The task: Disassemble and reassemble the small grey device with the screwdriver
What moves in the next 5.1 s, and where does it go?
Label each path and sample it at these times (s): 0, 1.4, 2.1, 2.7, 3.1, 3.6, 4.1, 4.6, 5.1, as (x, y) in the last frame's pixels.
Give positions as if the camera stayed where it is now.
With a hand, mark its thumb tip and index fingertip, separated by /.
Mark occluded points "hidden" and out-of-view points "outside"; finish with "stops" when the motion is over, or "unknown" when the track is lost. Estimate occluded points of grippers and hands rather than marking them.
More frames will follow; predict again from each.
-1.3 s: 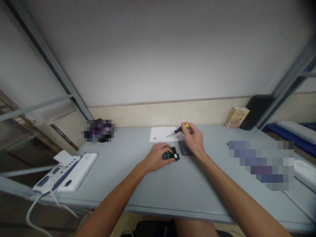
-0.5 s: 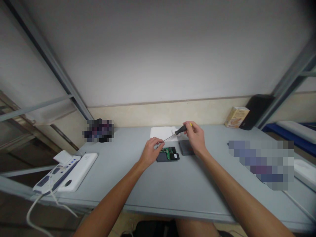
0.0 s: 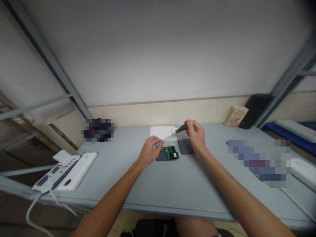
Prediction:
black and yellow screwdriver: (181, 129) (172, 136) (172, 136) (162, 134) (165, 132) (167, 133) (165, 134) stops
right hand: (187, 121)/(184, 123) (176, 128)/(175, 130) (174, 128)/(173, 130) (162, 129)/(156, 126) (160, 125)/(162, 128) (164, 124)/(165, 127) stops

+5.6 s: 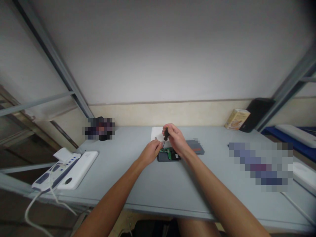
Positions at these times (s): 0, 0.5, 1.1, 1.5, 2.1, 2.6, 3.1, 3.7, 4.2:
black and yellow screwdriver: (166, 136) (166, 135) (168, 136) (181, 131) (183, 137) (184, 136) (184, 136) (182, 138) (180, 139)
left hand: (163, 143)/(162, 150) (163, 143)/(162, 150) (163, 143)/(162, 151) (163, 144)/(164, 149) (170, 154)/(173, 149) (171, 154)/(172, 152) (172, 152)/(173, 153) (175, 160)/(175, 147) (175, 161)/(175, 148)
right hand: (169, 124)/(165, 128) (169, 124)/(165, 127) (163, 130)/(168, 128) (182, 125)/(183, 122) (182, 133)/(182, 128) (186, 130)/(185, 126) (186, 130)/(186, 126) (182, 133)/(180, 128) (179, 134)/(177, 130)

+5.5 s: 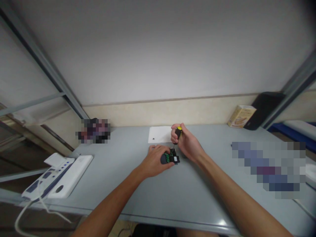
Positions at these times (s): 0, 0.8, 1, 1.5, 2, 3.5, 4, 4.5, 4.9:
right hand: (181, 123)/(175, 129) (175, 129)/(178, 133) (180, 124)/(173, 130) (186, 122)/(179, 129) (184, 123)/(178, 127) (184, 124)/(182, 127) (184, 124)/(182, 131) (182, 124)/(183, 131) (180, 126)/(179, 129)

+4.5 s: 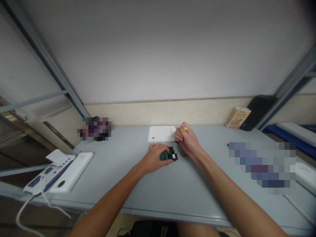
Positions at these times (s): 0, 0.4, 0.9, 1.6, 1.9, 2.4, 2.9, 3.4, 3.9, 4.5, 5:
black and yellow screwdriver: (179, 138) (178, 137) (176, 136) (177, 137) (179, 135) (179, 135) (178, 135) (177, 135) (194, 144) (189, 154) (181, 155)
grey vented device cover: (186, 150) (186, 150) (186, 150) (186, 150) (186, 150) (186, 150) (186, 150) (186, 150) (188, 148) (179, 155) (170, 153)
left hand: (172, 162)/(170, 155) (172, 162)/(171, 155) (172, 162)/(170, 155) (172, 162)/(170, 154) (172, 162)/(170, 152) (172, 162)/(171, 153) (173, 162)/(171, 152) (172, 162)/(171, 152) (163, 166)/(165, 145) (166, 164)/(165, 146) (165, 168)/(166, 141)
right hand: (181, 123)/(182, 130) (180, 125)/(179, 128) (180, 124)/(177, 129) (179, 126)/(180, 127) (185, 122)/(178, 125) (185, 122)/(177, 125) (185, 122)/(178, 125) (175, 128)/(176, 122) (195, 155)/(184, 143) (185, 163)/(173, 150) (172, 161)/(165, 151)

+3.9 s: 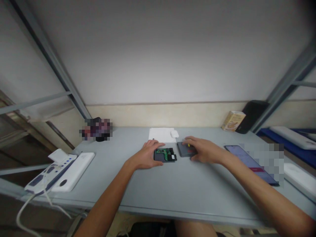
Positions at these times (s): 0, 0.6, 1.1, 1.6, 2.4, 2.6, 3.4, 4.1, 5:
black and yellow screwdriver: (193, 145) (188, 155) (181, 155) (185, 134) (169, 137) (169, 137) (173, 136) (183, 133) (189, 134)
grey vented device cover: (187, 149) (178, 155) (170, 154) (169, 151) (167, 146) stops
left hand: (163, 166)/(165, 146) (166, 164)/(165, 147) (165, 168)/(166, 142) (162, 148)/(163, 152) (152, 139)/(156, 139) (151, 139)/(155, 139) (156, 139)/(156, 139) (156, 138)/(158, 132) (168, 149)/(172, 146)
right hand: (194, 156)/(183, 144) (184, 163)/(173, 151) (172, 162)/(166, 152) (191, 121)/(185, 125) (172, 135)/(170, 136) (172, 135)/(170, 136) (179, 131)/(174, 134) (188, 125)/(186, 130) (191, 123)/(190, 128)

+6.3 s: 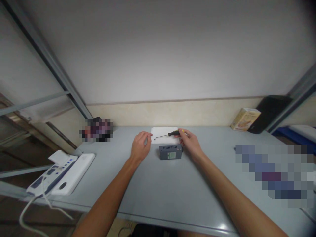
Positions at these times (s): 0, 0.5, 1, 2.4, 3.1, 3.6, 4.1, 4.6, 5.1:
black and yellow screwdriver: (172, 134) (172, 135) (174, 132) (173, 132) (173, 132) (177, 129) (181, 133) (174, 135) (170, 132)
left hand: (150, 136)/(153, 137) (153, 141)/(155, 140) (153, 140)/(155, 137) (154, 139)/(155, 138) (154, 138)/(155, 137) (156, 138)/(158, 136) (161, 148)/(166, 146) (163, 150)/(166, 146) (163, 150)/(166, 146)
right hand: (180, 129)/(177, 131) (178, 130)/(176, 131) (181, 128)/(178, 129) (182, 127)/(178, 128) (182, 126)/(178, 128) (187, 123)/(182, 124) (187, 123)/(184, 125) (180, 128)/(175, 122) (175, 125)/(173, 121)

